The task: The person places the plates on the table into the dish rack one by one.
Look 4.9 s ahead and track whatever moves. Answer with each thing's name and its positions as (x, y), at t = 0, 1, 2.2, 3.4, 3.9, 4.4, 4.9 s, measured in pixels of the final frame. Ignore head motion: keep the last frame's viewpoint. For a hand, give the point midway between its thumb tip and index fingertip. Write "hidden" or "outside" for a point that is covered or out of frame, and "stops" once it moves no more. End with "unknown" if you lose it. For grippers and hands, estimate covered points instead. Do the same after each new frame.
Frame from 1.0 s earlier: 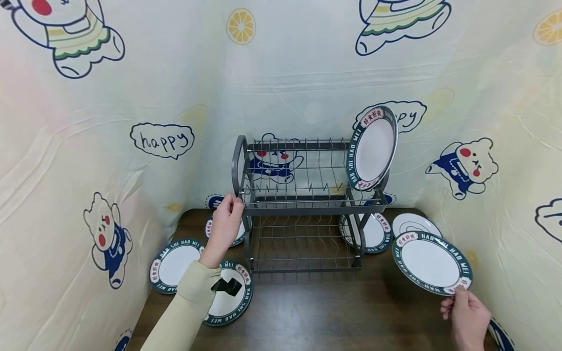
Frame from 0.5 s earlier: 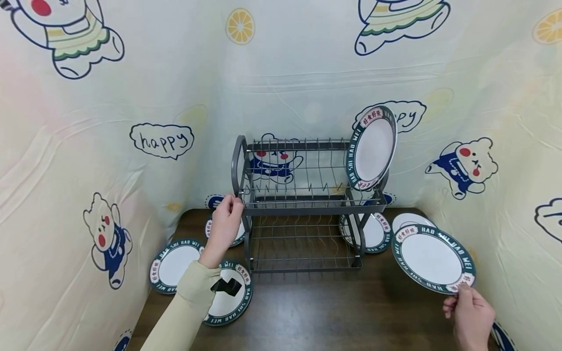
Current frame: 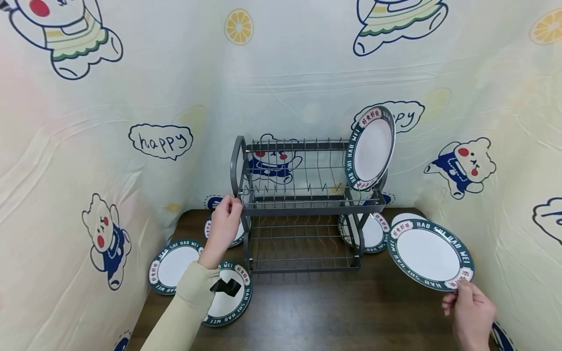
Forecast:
white plate with green lettered rim: (430, 254) (435, 250) (438, 246) (446, 235) (442, 219) (433, 199) (416, 180)
right hand: (447, 283) (457, 280) (471, 276) (491, 264) (488, 239) (477, 219) (457, 201)

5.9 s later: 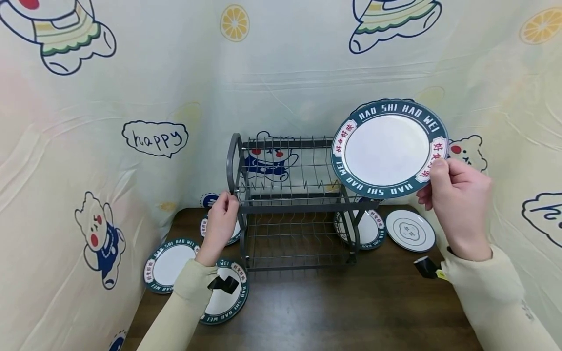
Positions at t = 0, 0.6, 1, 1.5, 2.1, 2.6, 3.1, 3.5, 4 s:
white plate with green lettered rim: (390, 149) (379, 142) (367, 138) (364, 136) (359, 139) (353, 142) (348, 146) (346, 149) (344, 150)
right hand: (424, 169) (409, 160) (396, 156) (387, 153) (375, 153) (367, 154) (362, 155) (357, 155) (352, 152)

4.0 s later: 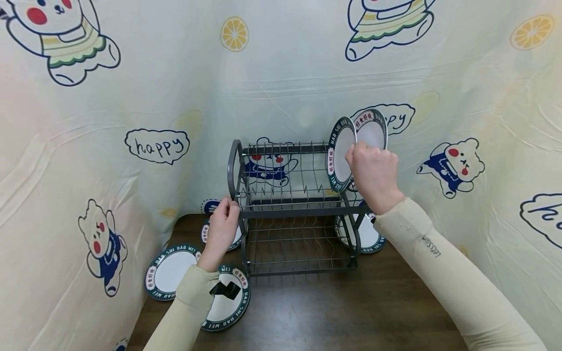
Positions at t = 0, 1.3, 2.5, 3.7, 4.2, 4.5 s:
right hand: (350, 156) (360, 148) (365, 152) (391, 192) (400, 208) (401, 215)

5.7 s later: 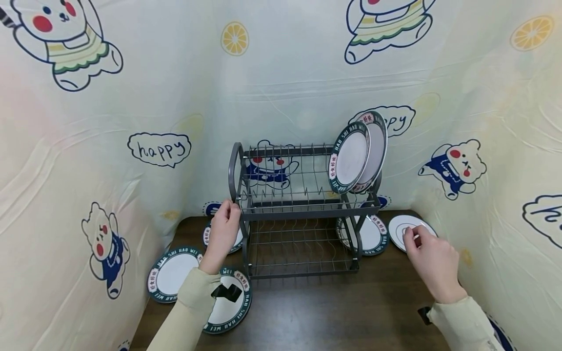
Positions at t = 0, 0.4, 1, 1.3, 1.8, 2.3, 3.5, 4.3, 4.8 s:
right hand: (403, 235) (401, 238) (400, 242) (396, 242) (392, 244) (392, 248) (389, 255) (379, 258) (374, 259)

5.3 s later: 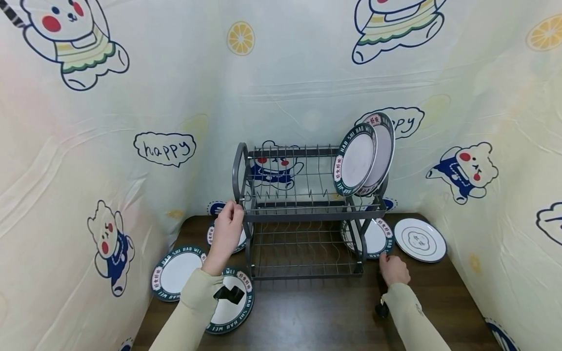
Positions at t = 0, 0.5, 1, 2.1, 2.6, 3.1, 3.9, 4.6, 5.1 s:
white plate with green lettered rim: (368, 236) (368, 236) (368, 236) (368, 237) (373, 238) (381, 238) (396, 238) (409, 232) (414, 228)
right hand: (376, 262) (373, 263) (371, 261) (372, 258) (377, 259) (382, 259) (397, 261) (411, 256) (417, 254)

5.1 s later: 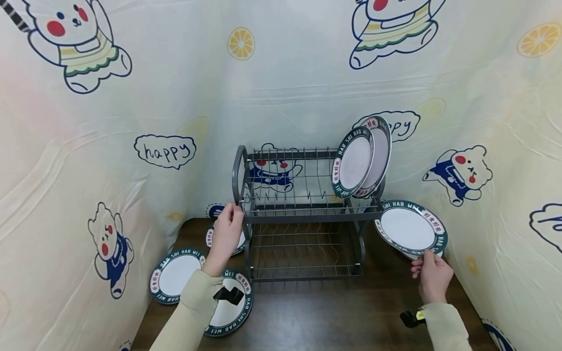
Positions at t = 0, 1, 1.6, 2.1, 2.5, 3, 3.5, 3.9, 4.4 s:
white plate with green lettered rim: (411, 229) (420, 223) (429, 222) (435, 224) (440, 223) (448, 220) (455, 215) (456, 210) (460, 203)
right hand: (414, 255) (429, 253) (441, 253) (450, 255) (458, 255) (470, 253) (480, 250) (484, 246) (493, 238)

